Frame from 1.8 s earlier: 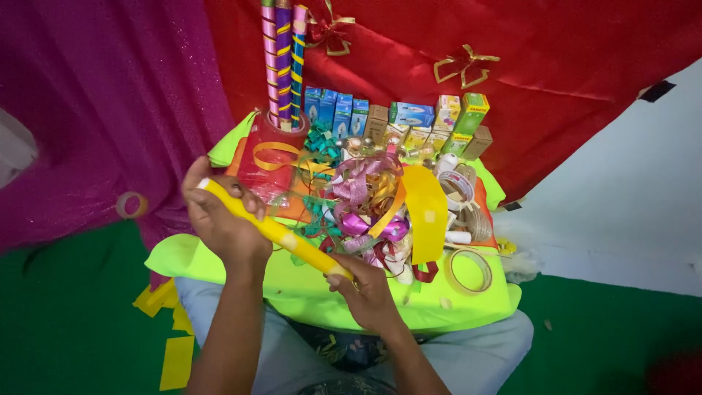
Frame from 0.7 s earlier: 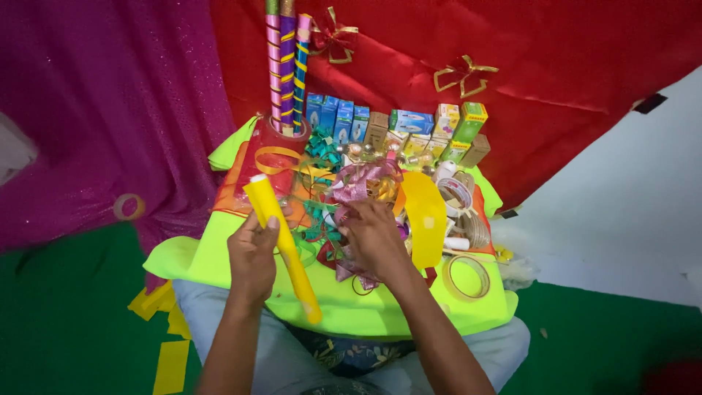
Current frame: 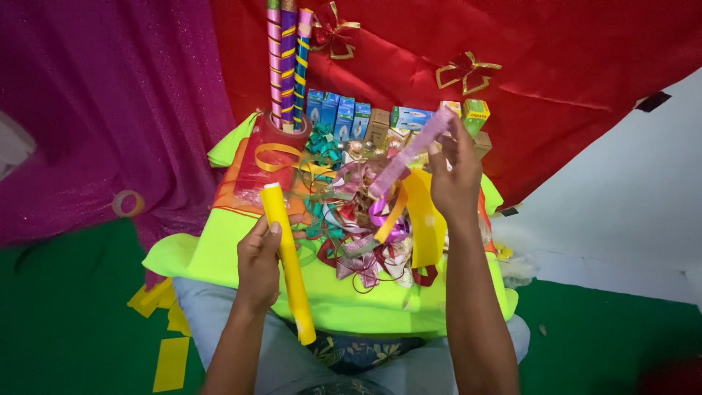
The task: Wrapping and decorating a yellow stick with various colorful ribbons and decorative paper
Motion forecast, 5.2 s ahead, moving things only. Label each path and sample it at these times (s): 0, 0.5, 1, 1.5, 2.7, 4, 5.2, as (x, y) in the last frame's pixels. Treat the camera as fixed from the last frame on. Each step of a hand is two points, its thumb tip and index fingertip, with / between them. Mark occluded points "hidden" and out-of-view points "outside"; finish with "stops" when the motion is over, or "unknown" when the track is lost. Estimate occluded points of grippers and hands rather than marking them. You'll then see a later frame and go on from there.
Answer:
yellow wrapped stick: (288, 260) (288, 268) (288, 269) (307, 261) (275, 239) (294, 275) (263, 265)
magenta satin ribbon: (383, 217) (383, 217) (373, 210) (405, 147) (469, 167) (410, 214) (283, 225)
pink glitter ribbon: (408, 154) (379, 180) (353, 207) stops
left hand: (275, 224)/(284, 205) (276, 229)/(289, 212) (276, 229)/(287, 212) (292, 208)/(311, 199) (284, 199)/(272, 181) (320, 242)/(314, 235) (261, 225)/(256, 220)
right hand: (432, 149)/(452, 117) (402, 198)/(403, 183) (385, 196)/(376, 194) (429, 114)/(416, 123) (447, 154)/(435, 147) (447, 163)/(447, 159) (368, 217)/(371, 219)

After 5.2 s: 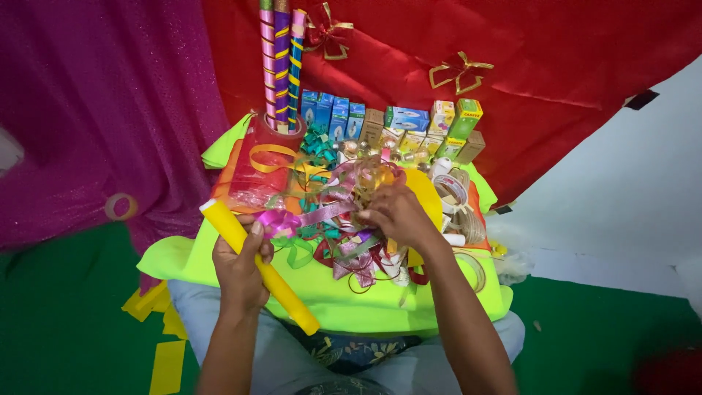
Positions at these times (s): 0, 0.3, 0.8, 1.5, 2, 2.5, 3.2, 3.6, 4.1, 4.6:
yellow wrapped stick: (259, 266) (263, 268) (276, 274) (280, 275) (280, 274) (279, 274) (274, 269) (284, 267) (277, 269) (275, 272)
magenta satin ribbon: (280, 223) (279, 223) (289, 229) (294, 227) (296, 228) (291, 221) (278, 209) (287, 205) (279, 212) (282, 216)
pink glitter ribbon: (335, 210) (351, 210) (331, 212) (374, 187) (384, 183) (378, 212) (380, 210) (375, 214) (373, 214) (364, 206)
sheer olive green ribbon: hidden (359, 247) (359, 247) (364, 130) (394, 157) (353, 191) (351, 246) stops
left hand: (257, 225)/(251, 220) (260, 226)/(255, 220) (276, 233)/(272, 228) (279, 234)/(277, 228) (280, 232)/(278, 226) (276, 230)/(276, 223) (271, 228)/(269, 214) (278, 225)/(281, 208) (268, 227)/(270, 216) (266, 229)/(268, 218)
right hand: (364, 216)/(367, 217) (392, 184)/(386, 185) (346, 197)/(345, 190) (404, 124)/(398, 118) (449, 127)/(443, 132) (416, 208)/(416, 202) (504, 244)/(502, 239) (466, 236)/(461, 236) (427, 236)/(425, 231) (377, 229)/(366, 226)

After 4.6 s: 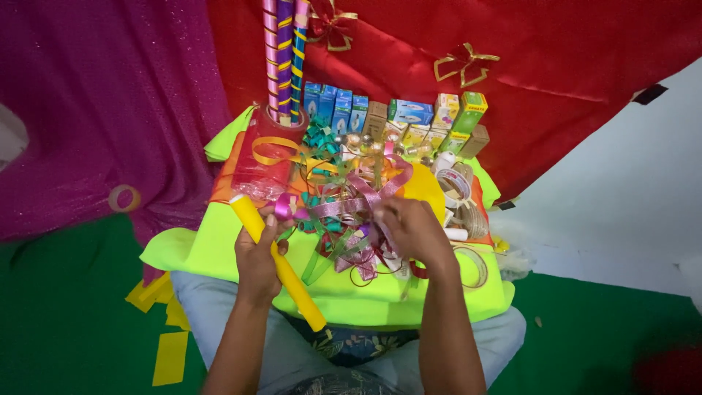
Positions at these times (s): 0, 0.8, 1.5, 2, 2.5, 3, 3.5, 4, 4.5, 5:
yellow wrapped stick: (278, 262) (265, 260) (282, 264) (289, 259) (359, 201) (321, 188) (271, 201) (299, 228) stops
magenta satin ribbon: (285, 206) (272, 205) (287, 178) (294, 173) (338, 186) hidden hidden hidden (326, 176) (326, 176)
pink glitter ribbon: (367, 197) (340, 198) (340, 198) (340, 198) (394, 182) (358, 169) (321, 178) (345, 162) stops
silver-lavender satin ribbon: hidden hidden hidden hidden hidden (402, 208) (402, 208) (397, 210) (399, 159) (433, 117)
orange satin ribbon: (397, 209) (397, 209) (397, 209) (397, 209) (397, 209) (401, 180) (404, 176) (392, 181) stops
yellow paper strip: (424, 197) (424, 197) (424, 197) (424, 197) (424, 197) (431, 182) (444, 175) (452, 188) stops
purple satin ribbon: hidden hidden hidden hidden hidden hidden (379, 222) (379, 222) (392, 200) (407, 211)
left hand: (270, 219)/(271, 209) (256, 218)/(257, 206) (284, 222)/(282, 214) (294, 217)/(289, 210) (380, 208)/(359, 177) (343, 180)/(329, 171) (288, 170)/(276, 170) (331, 207)/(317, 199) (325, 203)/(314, 200) (318, 202)/(312, 196)
right hand: (381, 220)/(369, 217) (387, 217)/(379, 205) (319, 169)/(317, 154) (368, 166)/(365, 150) (393, 218)/(405, 202) (417, 214)/(420, 207) (427, 204)/(430, 200) (403, 229)/(396, 209) (412, 138)/(394, 126) (447, 86)/(444, 72)

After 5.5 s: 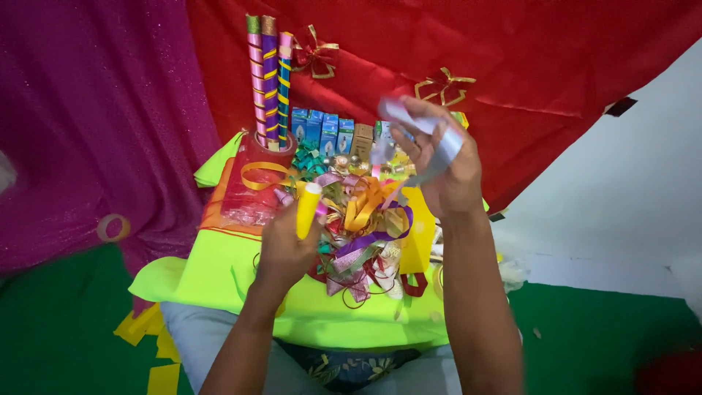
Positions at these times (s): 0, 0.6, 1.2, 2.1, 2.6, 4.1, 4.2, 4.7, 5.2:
yellow wrapped stick: (296, 247) (298, 249) (322, 249) (332, 249) (341, 250) (349, 224) (343, 223) (312, 209) (303, 207)
silver-lavender satin ribbon: (417, 143) (401, 175) (385, 185) (400, 192) (402, 198) (398, 169) (387, 178) (327, 176) (310, 168)
left hand: (318, 222)/(315, 213) (321, 222)/(314, 214) (351, 229)/(347, 216) (362, 227)/(359, 217) (370, 235)/(371, 227) (376, 201)/(370, 185) (372, 196)/(365, 188) (334, 188)/(330, 171) (332, 177)/(327, 176)
right hand: (438, 122)/(411, 98) (439, 139)/(389, 133) (411, 153)/(373, 148) (424, 158)/(387, 154) (433, 169)/(398, 168) (423, 147)/(397, 148) (403, 176)/(394, 158) (383, 224)/(389, 205) (383, 215)/(387, 202)

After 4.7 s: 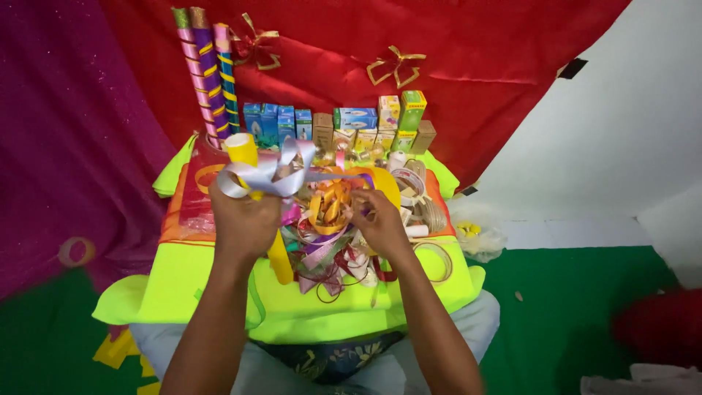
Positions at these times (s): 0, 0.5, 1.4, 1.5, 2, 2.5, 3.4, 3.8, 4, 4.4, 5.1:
yellow wrapped stick: (262, 211) (248, 210) (285, 243) (288, 247) (287, 253) (273, 252) (282, 271) (247, 267) (222, 271) (286, 255) (290, 255)
silver-lavender satin ribbon: (274, 173) (251, 168) (285, 187) (289, 190) (290, 202) (277, 198) (298, 205) (302, 198) (348, 202) (337, 214) (328, 219)
left hand: (284, 185)/(275, 168) (276, 175)/(270, 174) (291, 188)/(291, 179) (295, 191)/(294, 178) (293, 198)/(293, 186) (271, 194)/(273, 187) (293, 210)/(290, 195) (245, 221)/(239, 209) (221, 228)/(205, 204) (303, 206)/(298, 185) (307, 217)/(306, 208)
right hand: (348, 214)/(353, 194) (346, 205)/(349, 191) (345, 224)/(339, 215) (347, 223)/(336, 211) (352, 228)/(348, 215) (381, 223)/(387, 215) (344, 208)/(371, 179) (355, 197)/(379, 162) (350, 205)/(372, 164) (325, 226)/(327, 186) (341, 215)/(338, 198)

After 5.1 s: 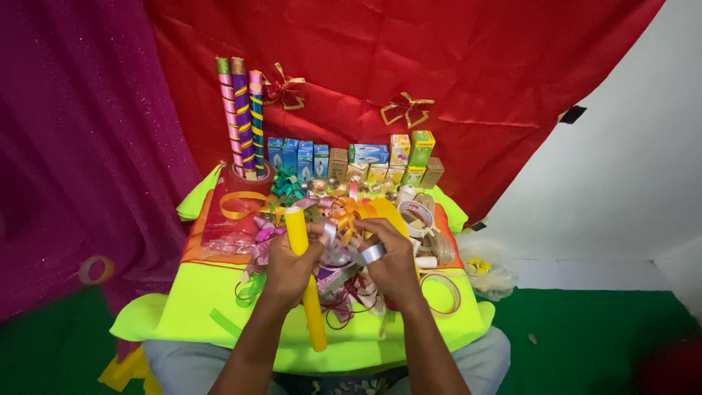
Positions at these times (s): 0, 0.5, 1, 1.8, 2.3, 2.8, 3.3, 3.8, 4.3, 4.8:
yellow wrapped stick: (306, 276) (300, 272) (294, 270) (293, 283) (312, 299) (320, 307) (320, 307) (321, 312) (321, 312) (307, 301)
silver-lavender satin ribbon: (343, 244) (341, 239) (337, 242) (340, 244) (345, 247) (351, 250) (352, 251) (354, 254) (355, 255) (347, 248)
left hand: (324, 241)/(322, 233) (302, 225)/(301, 218) (294, 222)/(289, 215) (297, 236)/(295, 229) (335, 270)/(339, 256) (346, 278)/(348, 268) (346, 275)/(344, 271) (349, 281)/(350, 278) (349, 280)/(349, 275) (315, 264)/(312, 249)
right hand: (356, 240)/(353, 224) (380, 242)/(371, 216) (404, 247)/(397, 230) (415, 266)/(413, 258) (367, 260)/(353, 262) (361, 259)/(363, 261) (361, 263)/(363, 260) (378, 253)/(376, 254) (380, 253)/(382, 237) (431, 261)/(429, 251)

